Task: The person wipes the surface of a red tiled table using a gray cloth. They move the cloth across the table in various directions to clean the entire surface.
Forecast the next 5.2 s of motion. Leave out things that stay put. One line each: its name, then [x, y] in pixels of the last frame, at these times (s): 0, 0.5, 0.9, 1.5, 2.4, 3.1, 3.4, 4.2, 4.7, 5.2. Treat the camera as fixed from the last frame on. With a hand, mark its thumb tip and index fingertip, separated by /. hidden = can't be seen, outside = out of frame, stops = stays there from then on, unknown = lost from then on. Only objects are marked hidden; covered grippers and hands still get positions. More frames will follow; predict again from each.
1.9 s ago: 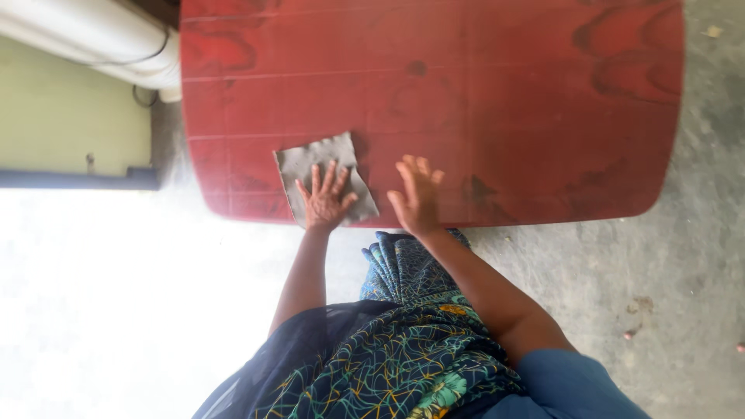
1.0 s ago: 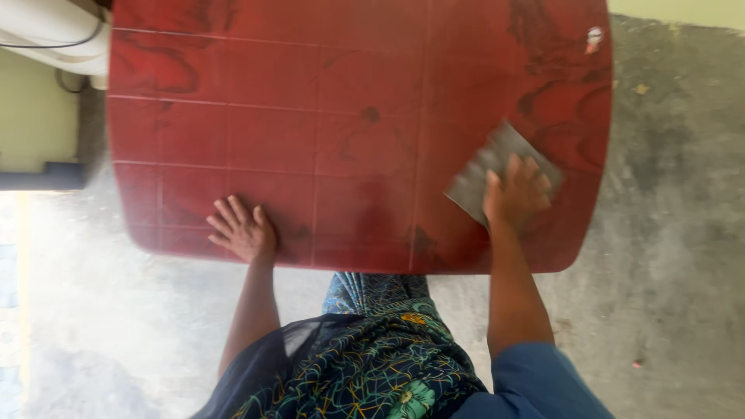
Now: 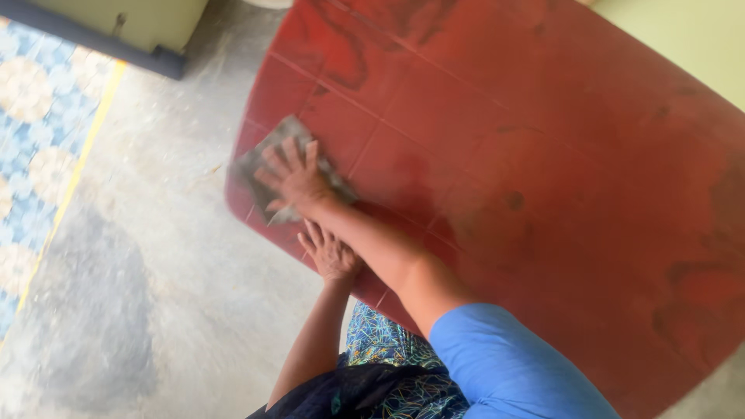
gray cloth: [291, 175] [350, 36] [620, 66] [725, 311] [432, 156] [390, 277] [583, 380] [539, 41] [288, 76] [299, 250]
left hand: [357, 236]/[334, 213] [351, 235]/[330, 213] [352, 235]/[331, 212] [358, 234]/[335, 211] [315, 243]/[303, 218] [321, 219]/[304, 199] [391, 254]/[399, 220] [396, 267]/[406, 225] [386, 264]/[401, 236] [370, 317]/[377, 298]
right hand: [275, 211]/[262, 171] [327, 39]/[332, 2] [647, 49]/[670, 48] [739, 306]/outside [399, 156]/[433, 129] [368, 293]/[378, 262] [567, 366]/[604, 365] [515, 28]/outside [248, 88]/[250, 46] [281, 278]/[263, 249]

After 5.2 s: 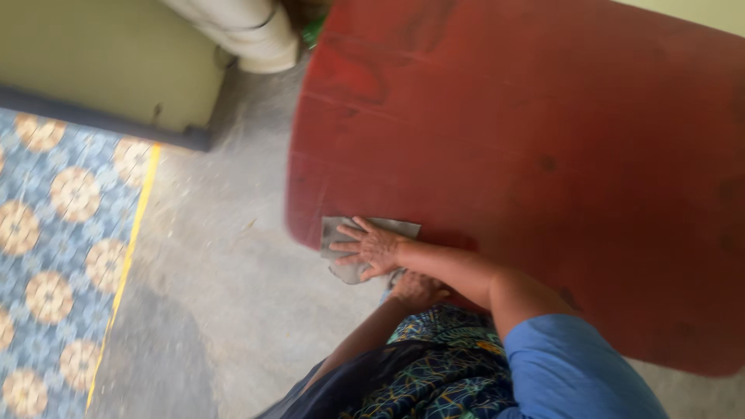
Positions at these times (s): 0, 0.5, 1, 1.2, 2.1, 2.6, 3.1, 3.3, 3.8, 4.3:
gray cloth: [368, 247] [618, 143] outside [714, 318] [442, 235] [415, 155] [317, 192] [338, 224] [504, 259] [555, 278]
left hand: [448, 295]/[449, 278] [481, 235]/[468, 202] [481, 237]/[469, 204] [480, 235]/[468, 201] [459, 237]/[457, 210] [445, 164]/[438, 131] [332, 182]/[310, 162] [364, 220]/[339, 201] [544, 278]/[538, 246] [488, 221]/[487, 202]
right hand: [358, 275]/[336, 253] [593, 142]/[622, 116] outside [697, 300]/[740, 312] [510, 215]/[540, 197] [538, 209]/[577, 197] [539, 208]/[579, 197] [538, 210]/[577, 199] [573, 279]/[596, 258] [527, 274]/[552, 247]

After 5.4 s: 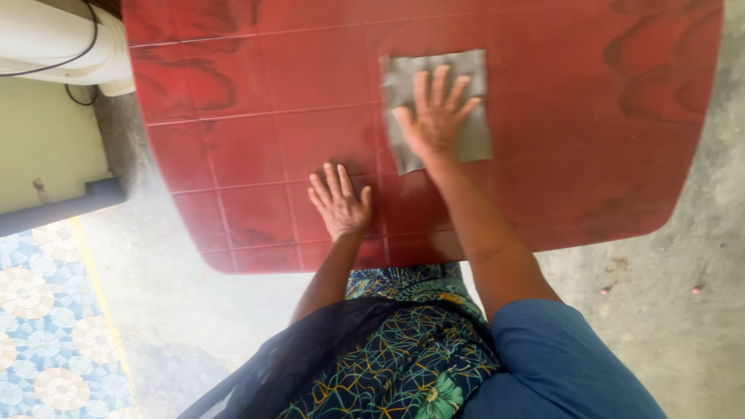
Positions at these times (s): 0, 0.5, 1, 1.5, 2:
gray cloth: [436, 111] [288, 138] [563, 36] [655, 161] hidden
left hand: [366, 187]/[337, 166] [352, 188]/[315, 177] [351, 188]/[325, 169] [411, 130]/[383, 103] [415, 128]/[387, 103]
right hand: [398, 112]/[424, 73] [269, 169]/[249, 142] [530, 25]/outside [653, 136]/[690, 133] unknown

